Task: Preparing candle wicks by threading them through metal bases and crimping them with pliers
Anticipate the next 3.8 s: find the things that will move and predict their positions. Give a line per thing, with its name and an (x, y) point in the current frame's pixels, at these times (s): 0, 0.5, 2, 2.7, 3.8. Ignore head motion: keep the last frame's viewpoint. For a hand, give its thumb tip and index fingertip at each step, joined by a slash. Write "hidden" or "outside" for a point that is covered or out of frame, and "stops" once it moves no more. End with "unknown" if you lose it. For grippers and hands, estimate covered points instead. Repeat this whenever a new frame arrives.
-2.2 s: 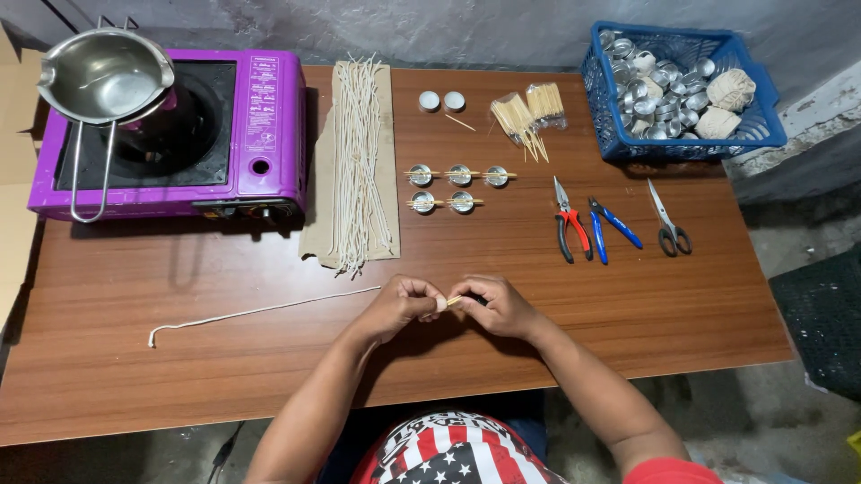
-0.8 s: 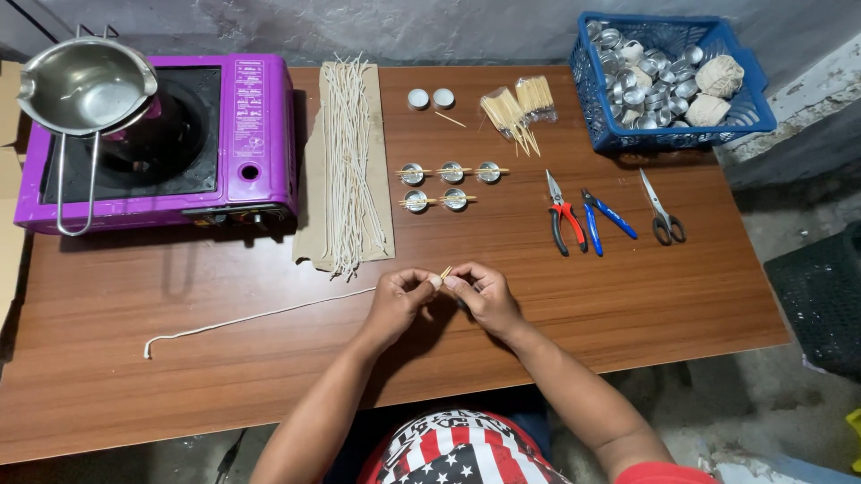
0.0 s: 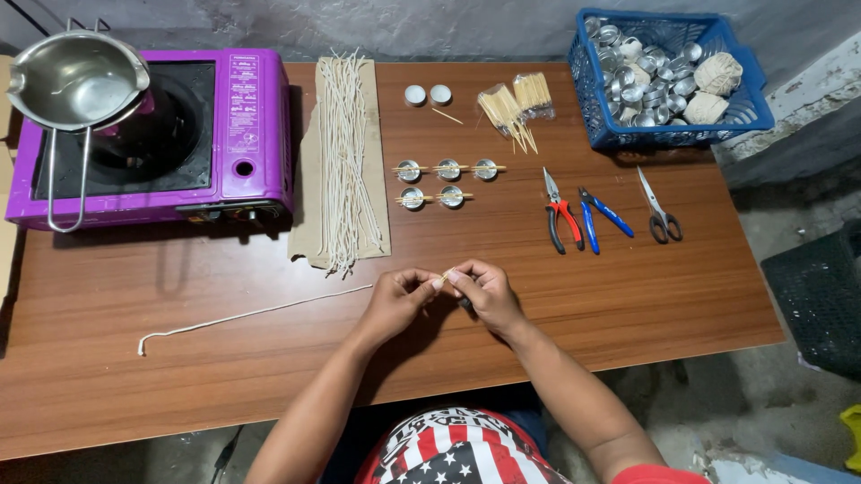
pair of wooden toothpicks: (443, 280) (445, 281) (442, 279) (436, 274) (431, 267)
small coil of metal wire: (464, 302) (464, 302) hidden (464, 287) (460, 277)
blue-handled wire cutters: (595, 212) (595, 212) (595, 212) (596, 209) (462, 310)
left hand: (444, 283)/(444, 281) (447, 289)/(447, 283) (435, 285)/(438, 283) (434, 279)/(436, 279) (430, 269)/(431, 269)
right hand: (451, 274)/(448, 277) (451, 277)/(450, 280) (450, 287)/(443, 278) (587, 235)/(604, 225) (475, 310)/(466, 316)

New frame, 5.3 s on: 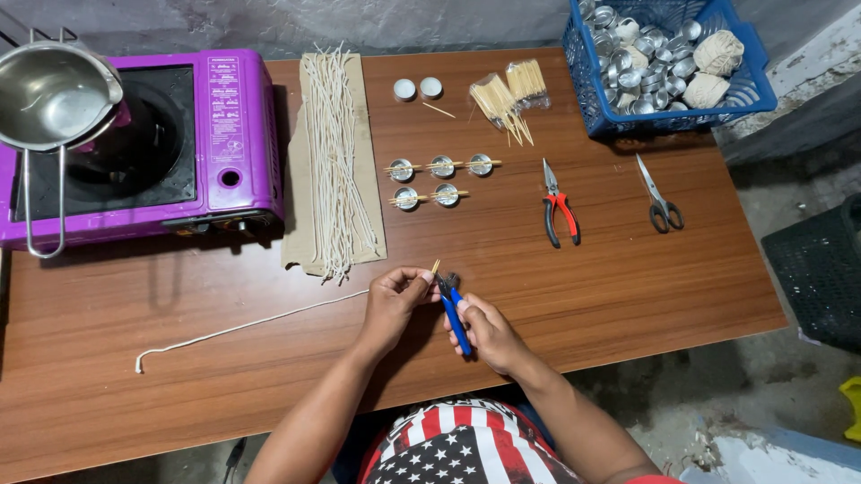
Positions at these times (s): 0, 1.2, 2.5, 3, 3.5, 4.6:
blue-handled wire cutters: (455, 312) (564, 225) (597, 206) stops
right hand: (459, 301)/(459, 318) (556, 234)/(571, 221) (439, 273)/(432, 269) (442, 260)/(439, 260) (437, 264)/(433, 265) (438, 265)/(434, 265)

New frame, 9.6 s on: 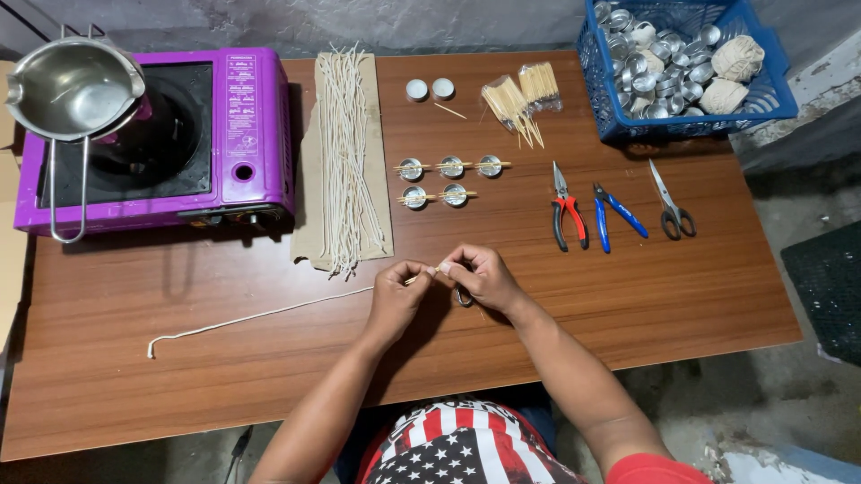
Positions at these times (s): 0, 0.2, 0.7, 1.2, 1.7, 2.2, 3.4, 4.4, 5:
pair of wooden toothpicks: (430, 272) (429, 271) (441, 266) (433, 256) (426, 255) (404, 251) (411, 251) (418, 255) (419, 257)
red and black needle-nose pliers: (565, 204) (565, 204) (565, 204) (565, 204) (567, 202) (476, 255) (439, 293) stops
left hand: (434, 269)/(435, 271) (433, 268)/(435, 269) (435, 269)/(435, 268) (425, 261)/(426, 266) (423, 261)/(423, 268) (406, 257)/(406, 266) (407, 256)/(405, 266) (416, 260)/(416, 264) (415, 261)/(416, 266)
right hand: (442, 272)/(439, 271) (442, 271)/(439, 271) (458, 263)/(454, 265) (516, 219)/(529, 202) (557, 211)/(577, 217) (490, 254)/(493, 269) (443, 298)/(446, 313) (447, 304)/(447, 320) (447, 309)/(450, 319)

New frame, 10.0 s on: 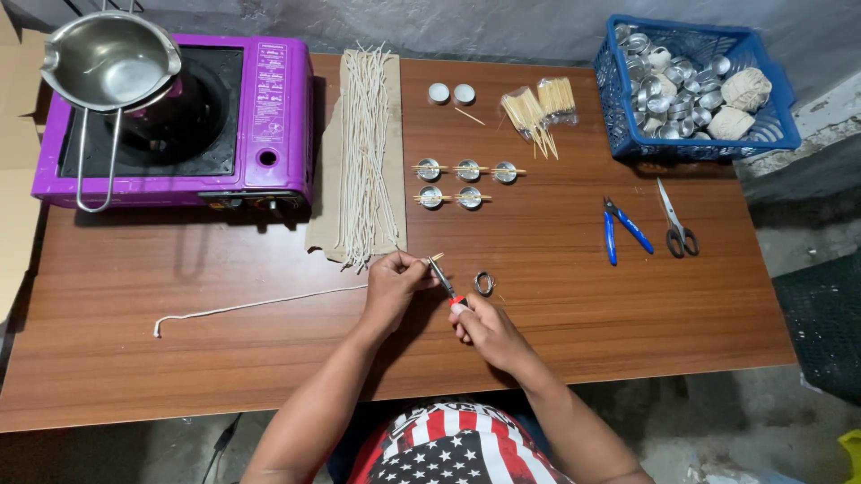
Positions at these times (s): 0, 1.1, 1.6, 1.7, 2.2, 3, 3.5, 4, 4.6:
red and black needle-nose pliers: (456, 298) (456, 299) (480, 315) (509, 289) (583, 209) (589, 206) stops
right hand: (459, 313)/(455, 325) (457, 312)/(458, 325) (486, 335)/(487, 343) (516, 314)/(512, 322) (565, 217)/(584, 225) (568, 217)/(590, 222) (530, 220)/(536, 210) (442, 272)/(442, 265) (455, 260)/(451, 256)

